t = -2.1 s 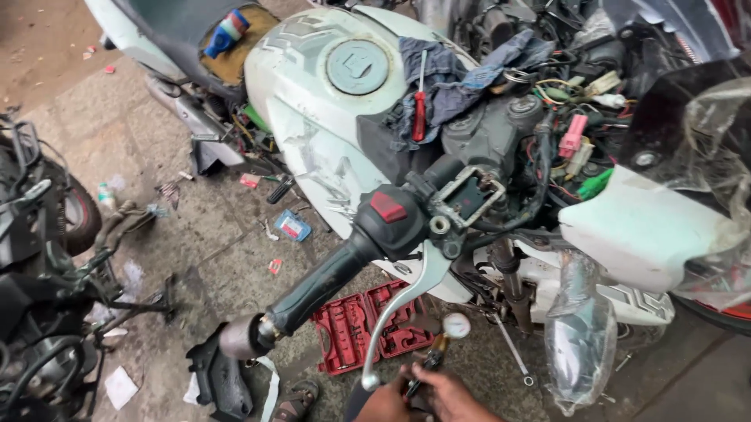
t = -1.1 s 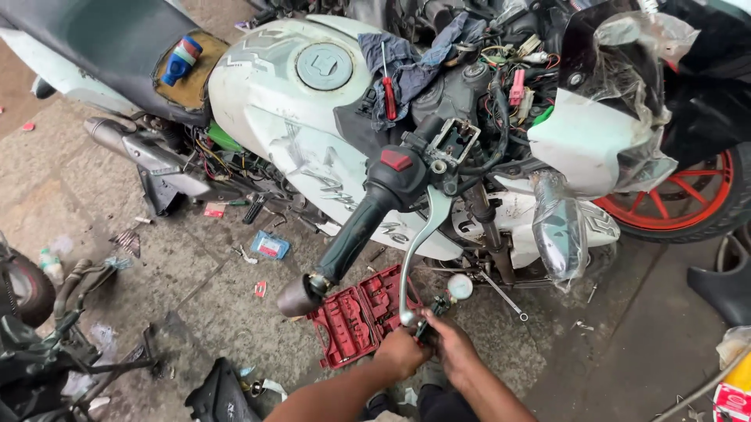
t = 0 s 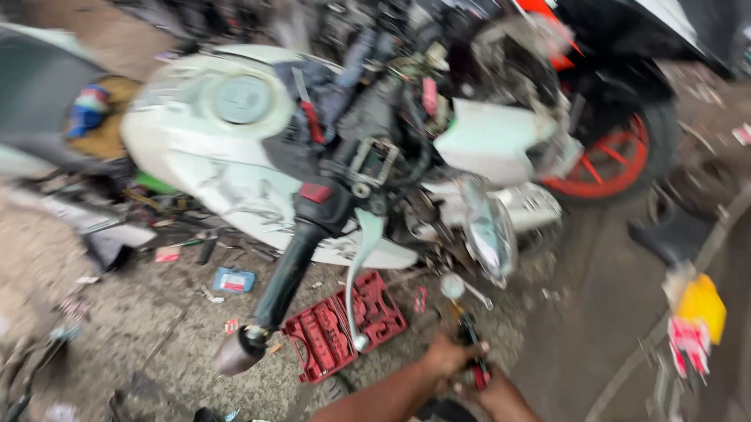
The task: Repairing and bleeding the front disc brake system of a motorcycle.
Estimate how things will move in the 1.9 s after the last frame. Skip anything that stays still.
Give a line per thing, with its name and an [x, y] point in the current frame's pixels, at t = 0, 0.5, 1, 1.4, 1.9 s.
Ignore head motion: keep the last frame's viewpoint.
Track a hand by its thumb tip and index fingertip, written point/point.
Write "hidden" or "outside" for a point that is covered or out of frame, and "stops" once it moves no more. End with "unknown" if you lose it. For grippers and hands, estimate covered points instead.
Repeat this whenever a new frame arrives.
hand vacuum pump with gauge and red handles: [468, 328] [464, 343] [460, 334] [470, 335] [462, 340]
left hand: [487, 348]/[478, 339] [478, 362]/[472, 354] [477, 348]/[471, 340] [484, 347]/[479, 339] [476, 355]/[472, 349]

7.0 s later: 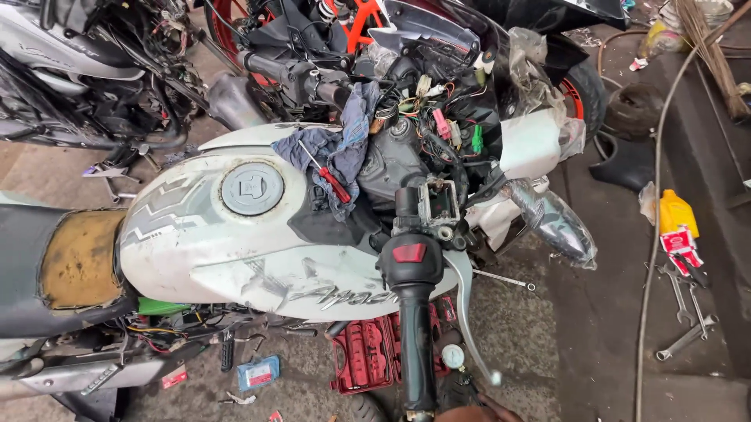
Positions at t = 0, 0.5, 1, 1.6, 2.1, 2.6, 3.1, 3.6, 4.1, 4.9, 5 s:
hand vacuum pump with gauge and red handles: hidden [484, 377] [493, 373] [492, 362] [478, 359] [465, 357] [487, 353] [507, 375] [513, 383] stops
blue brake fluid bottle: hidden hidden outside [460, 384] [487, 417] [480, 404] [484, 387] [309, 309] [399, 184] [423, 180] [423, 180]
blue bottle cap: hidden hidden outside [458, 372] [492, 406] [485, 388] hidden hidden hidden hidden hidden

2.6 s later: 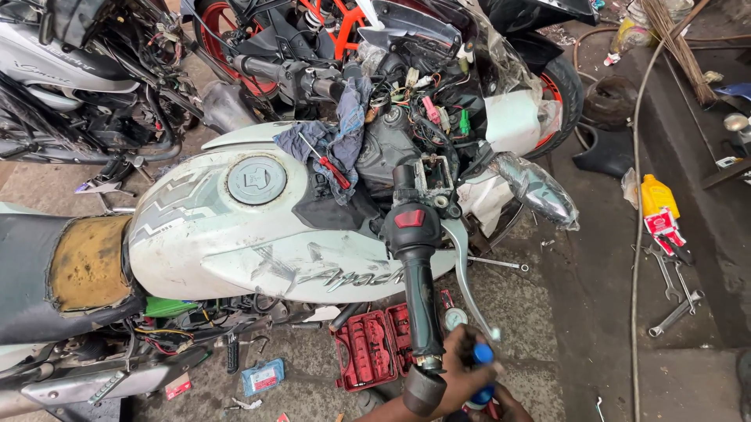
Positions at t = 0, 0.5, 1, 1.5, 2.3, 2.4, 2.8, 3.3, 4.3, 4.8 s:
hand vacuum pump with gauge and red handles: [464, 338] [483, 327] [504, 348] [510, 357] [510, 362] [510, 361] [508, 361] [509, 363] [472, 389] outside
blue brake fluid bottle: [481, 381] [481, 353] [314, 289] [390, 164] [412, 159] [411, 159] [412, 159] [412, 160] [451, 367] [456, 386]
left hand: [495, 368]/[482, 344] [490, 387]/[475, 338] [334, 313]/[316, 283] [376, 193]/[392, 139] [385, 182]/[414, 141] [385, 182]/[415, 142] [385, 183]/[418, 141] [386, 184]/[416, 142] [455, 400]/[448, 358] [459, 417]/[458, 372]
right hand: [475, 404]/[477, 375] [473, 387]/[476, 354] [493, 380]/[501, 345] [501, 385]/[508, 353] [503, 389]/[509, 360] [502, 389]/[508, 360] [501, 389]/[508, 359] [501, 389]/[509, 361] [459, 407]/[460, 363] [447, 419]/[447, 376]

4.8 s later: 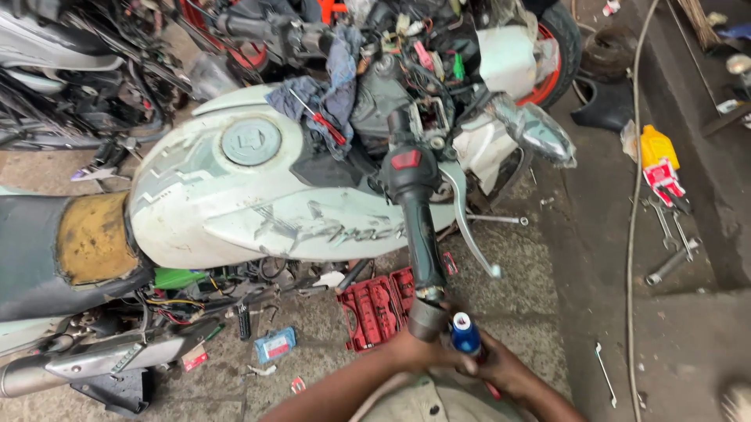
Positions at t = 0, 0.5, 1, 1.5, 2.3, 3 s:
hand vacuum pump with gauge and red handles: [488, 384] [490, 381] [508, 378] stops
blue brake fluid bottle: [465, 335] [467, 335] [488, 327] [488, 332] stops
left hand: [468, 363]/[466, 322] [461, 304]/[470, 287] [458, 315]/[473, 286] [482, 325]/[484, 302] [484, 325]/[482, 298] [482, 321]/[467, 305]
right hand: [457, 371]/[455, 332] [456, 360]/[459, 323] [476, 356]/[479, 322] [474, 358]/[475, 321] stops

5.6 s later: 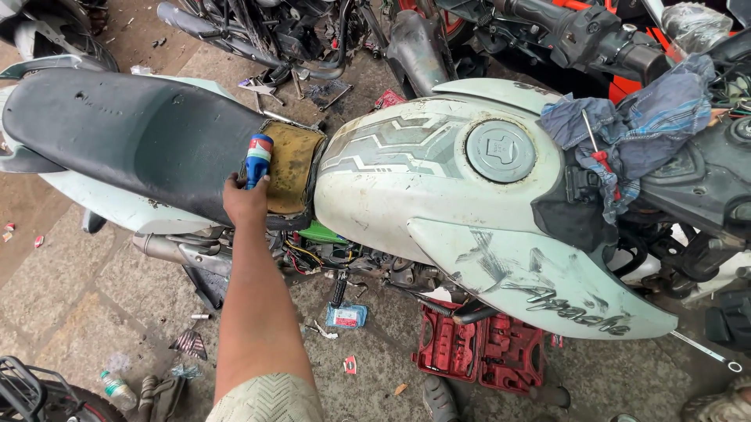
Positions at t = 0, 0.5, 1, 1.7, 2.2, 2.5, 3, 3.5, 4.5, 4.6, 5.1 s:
hand vacuum pump with gauge and red handles: hidden hidden outside outside outside outside outside [502, 399] [500, 392] [500, 396] [517, 401]
blue brake fluid bottle: [258, 158] [246, 170] [246, 170] [246, 170] [246, 170] [246, 170] hidden hidden hidden hidden hidden
blue bottle cap: [252, 186] [241, 198] [241, 198] [241, 198] [241, 198] [241, 198] hidden hidden hidden hidden hidden
left hand: [268, 178]/[234, 175] [268, 248]/[239, 247] outside outside outside outside outside outside/[466, 412] outside/[468, 401] outside/[469, 404] outside/[480, 421]

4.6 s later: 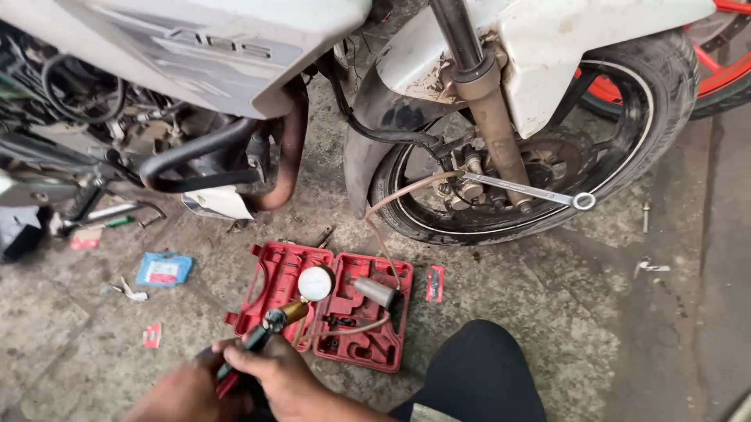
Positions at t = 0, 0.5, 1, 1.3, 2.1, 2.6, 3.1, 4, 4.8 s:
hand vacuum pump with gauge and red handles: [268, 328] [287, 332] [273, 370] [229, 388] [246, 389] [253, 390] [244, 392] [249, 386] [253, 389]
left hand: [244, 399]/[235, 351] [265, 398]/[241, 376] outside/[228, 414] outside outside outside outside outside outside
right hand: [236, 352]/[236, 348] [248, 363]/[243, 358] [240, 408]/[241, 390] [328, 370]/[328, 360] [320, 379]/[309, 370] [311, 386]/[307, 387] [312, 382]/[306, 379] [305, 376]/[297, 369] [301, 371]/[295, 367]

